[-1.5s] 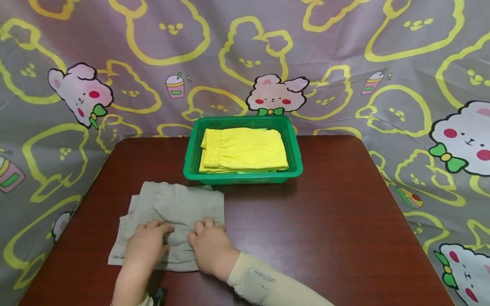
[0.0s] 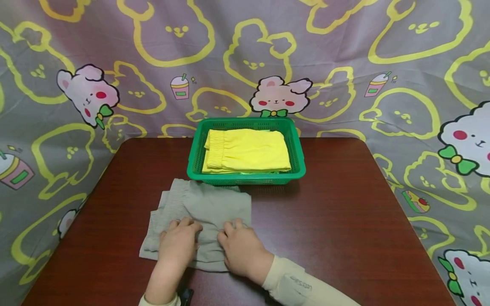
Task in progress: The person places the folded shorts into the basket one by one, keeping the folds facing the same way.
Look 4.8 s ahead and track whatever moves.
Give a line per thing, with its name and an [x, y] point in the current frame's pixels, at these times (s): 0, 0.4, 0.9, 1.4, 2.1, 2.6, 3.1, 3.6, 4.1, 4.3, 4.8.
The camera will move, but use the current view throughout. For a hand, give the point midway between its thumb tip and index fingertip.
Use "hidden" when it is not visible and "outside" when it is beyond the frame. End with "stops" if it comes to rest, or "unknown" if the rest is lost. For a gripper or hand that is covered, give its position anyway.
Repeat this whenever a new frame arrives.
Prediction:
folded grey shorts: [202, 223] [206, 223] [213, 222] [217, 222] [225, 224] [234, 225] [243, 225] [249, 224] stops
left hand: [199, 238] [204, 238] [211, 237] [217, 237] [226, 241] [234, 241] [242, 238] [251, 240] [249, 239] [245, 233] [229, 218]
right hand: [224, 244] [229, 244] [236, 244] [242, 244] [254, 245] [263, 245] [273, 242] [279, 240] [277, 239] [275, 241] [281, 223]

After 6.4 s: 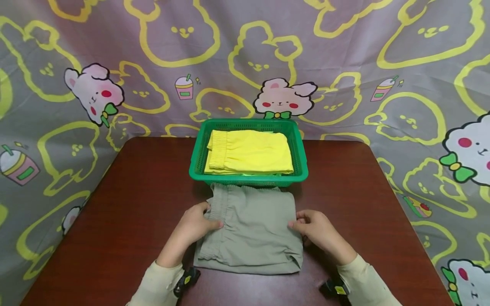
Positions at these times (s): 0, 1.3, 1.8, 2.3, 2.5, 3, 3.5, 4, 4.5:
folded grey shorts: [250, 226] [253, 227] [253, 226] [254, 227] [255, 226] [256, 224] [253, 221] [250, 206] [248, 189]
left hand: [215, 215] [220, 214] [221, 213] [220, 214] [221, 215] [220, 213] [213, 208] [209, 193] [207, 177]
right hand: [291, 223] [288, 213] [291, 213] [292, 213] [292, 213] [295, 209] [295, 205] [295, 191] [293, 174]

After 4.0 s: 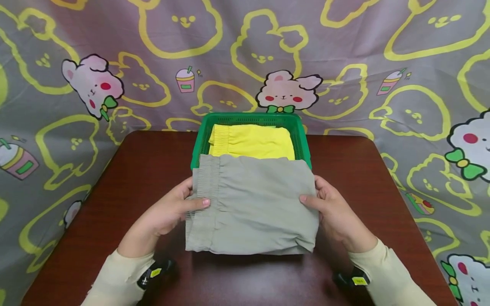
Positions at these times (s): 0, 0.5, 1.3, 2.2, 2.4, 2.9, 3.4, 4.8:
folded grey shorts: [253, 203] [251, 186] [251, 158] [253, 137] [253, 134] [254, 130] [253, 131] [252, 139]
left hand: [211, 190] [209, 173] [210, 145] [216, 121] [217, 118] [219, 115] [219, 116] [222, 128]
right hand: [299, 188] [297, 171] [296, 144] [293, 122] [292, 118] [292, 116] [289, 118] [285, 127]

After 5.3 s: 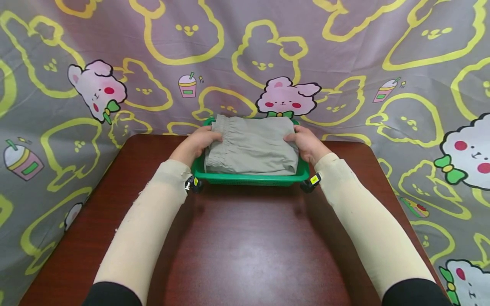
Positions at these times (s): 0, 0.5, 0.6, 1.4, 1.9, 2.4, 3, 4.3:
left hand: [222, 135] [219, 137] [219, 138] [213, 135] [214, 135] [216, 144] stops

